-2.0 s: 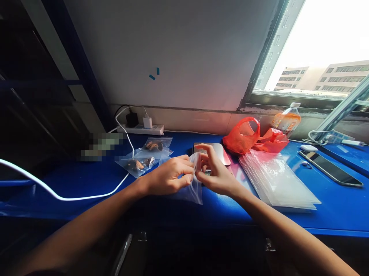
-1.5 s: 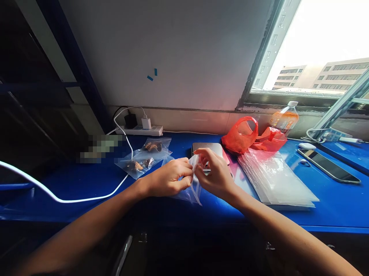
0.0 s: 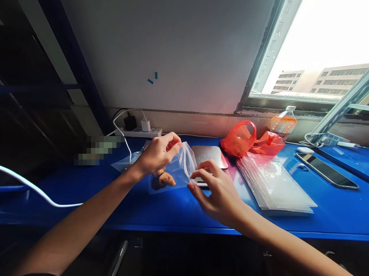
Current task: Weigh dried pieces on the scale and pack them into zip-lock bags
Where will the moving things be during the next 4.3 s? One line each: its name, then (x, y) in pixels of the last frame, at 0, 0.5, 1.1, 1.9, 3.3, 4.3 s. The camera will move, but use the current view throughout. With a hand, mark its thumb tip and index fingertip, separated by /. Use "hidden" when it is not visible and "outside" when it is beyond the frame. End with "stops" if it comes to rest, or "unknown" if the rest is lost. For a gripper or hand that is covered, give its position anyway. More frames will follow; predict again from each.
clear zip-lock bag: (173, 170) (175, 163) (239, 137) hidden (260, 121) (193, 149)
left hand: (184, 144)/(180, 148) (177, 136)/(175, 141) (209, 121)/(205, 126) (245, 130)/(249, 116) (193, 145)/(197, 130) (204, 121)/(204, 113)
right hand: (190, 184)/(191, 178) (197, 177)/(199, 173) (238, 163)/(234, 166) unknown

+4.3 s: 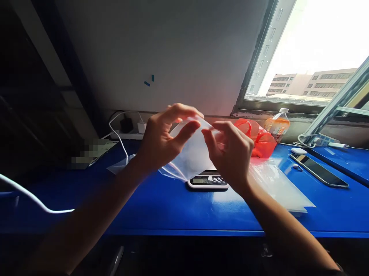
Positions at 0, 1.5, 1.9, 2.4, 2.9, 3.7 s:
clear zip-lock bag: (189, 152) (204, 133) (195, 139) (199, 192) (198, 200) (202, 203)
left hand: (200, 124)/(200, 116) (180, 145)/(183, 149) (171, 133)/(169, 142) (186, 156)/(189, 146) (194, 162)/(192, 156) (191, 166)/(187, 172)
right hand: (209, 131)/(209, 133) (221, 148)/(223, 143) (227, 143)/(225, 140) (195, 160)/(195, 151) (198, 164)/(193, 160) (195, 166)/(194, 160)

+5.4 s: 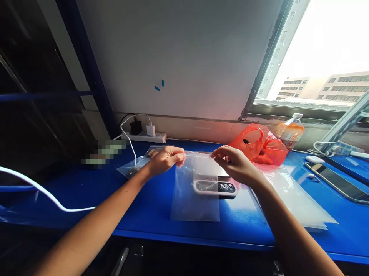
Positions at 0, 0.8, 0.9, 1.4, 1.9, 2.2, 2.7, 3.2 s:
clear zip-lock bag: (196, 186) (276, 166) (322, 195) (308, 203) stops
clear zip-lock bag: (155, 151) (164, 153) (163, 153) (177, 163) (176, 175) (184, 183) (178, 193) (170, 198)
left hand: (187, 156)/(183, 166) (170, 147)/(168, 151) (167, 149)/(160, 150) (184, 159)/(191, 143) (190, 168)/(201, 155) (195, 170)/(205, 163) (199, 169)/(199, 171) (194, 166)/(194, 166)
right hand: (216, 159)/(212, 159) (301, 140)/(296, 134) (309, 153)/(305, 152) (261, 145)/(257, 140) (201, 165)/(202, 156) (204, 164)/(207, 154) (199, 170)/(204, 165) (192, 171)/(196, 177)

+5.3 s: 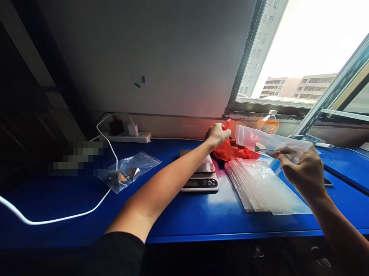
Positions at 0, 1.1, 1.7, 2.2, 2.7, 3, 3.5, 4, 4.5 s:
clear zip-lock bag: (274, 146) (266, 103) (177, 165) (183, 182) (173, 199) (180, 212) (188, 214) (182, 211) (184, 203)
left hand: (230, 133)/(228, 133) (186, 144)/(189, 143) (165, 145)/(165, 147) (172, 155)/(170, 157) (174, 160)/(172, 162) (183, 169)/(183, 172) (184, 171)/(181, 176) (182, 169)/(180, 173) (179, 166)/(179, 170)
right hand: (278, 152)/(282, 146) (290, 97)/(282, 91) (203, 144)/(205, 142) (197, 152)/(198, 146) (191, 167)/(186, 154) (188, 171)/(182, 158) (190, 177)/(181, 166) (189, 174)/(183, 162) (188, 169)/(186, 161)

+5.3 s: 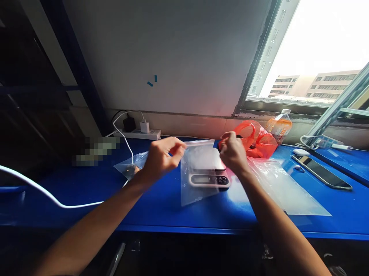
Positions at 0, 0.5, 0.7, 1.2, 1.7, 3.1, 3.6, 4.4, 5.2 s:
clear zip-lock bag: (202, 170) (199, 169) (261, 162) (291, 186) (293, 189) stops
clear zip-lock bag: (133, 166) (133, 166) (133, 166) (146, 166) (144, 167) (162, 186) (163, 213) (185, 223) (197, 204)
left hand: (179, 145)/(181, 148) (178, 142)/(182, 146) (171, 145)/(174, 147) (166, 158)/(169, 156) (166, 158)/(167, 158) (187, 168)/(188, 169) (184, 177)/(182, 177) (185, 189)/(184, 181) (176, 177)/(173, 173)
right hand: (226, 147)/(225, 139) (212, 143)/(213, 143) (285, 136)/(281, 134) (276, 159)/(278, 161) (224, 137)/(222, 137) (191, 179)/(192, 175) (194, 179)/(192, 180) (197, 176)/(197, 176) (210, 163)/(211, 164)

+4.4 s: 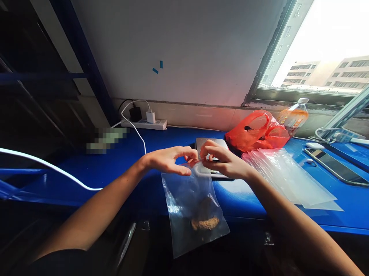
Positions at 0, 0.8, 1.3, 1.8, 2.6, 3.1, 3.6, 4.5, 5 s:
clear zip-lock bag: (193, 207) (206, 189) (201, 198) (208, 177) (346, 93) (295, 111) (281, 115) (286, 94) (214, 110)
red plastic bag: (257, 133) (257, 133) (257, 133) (257, 133) (257, 133) (259, 133) (266, 131) (266, 127) (266, 127)
left hand: (191, 176)/(191, 169) (183, 164)/(180, 161) (182, 164)/(180, 162) (179, 159)/(176, 157) (253, 96)/(267, 83) (253, 127)/(258, 113) (246, 129)/(249, 116) (188, 135)/(188, 130) (182, 122)/(191, 122)
right hand: (204, 164)/(204, 164) (217, 152)/(219, 153) (217, 165)/(222, 168) (223, 141)/(222, 142) (323, 148)/(327, 127) unknown

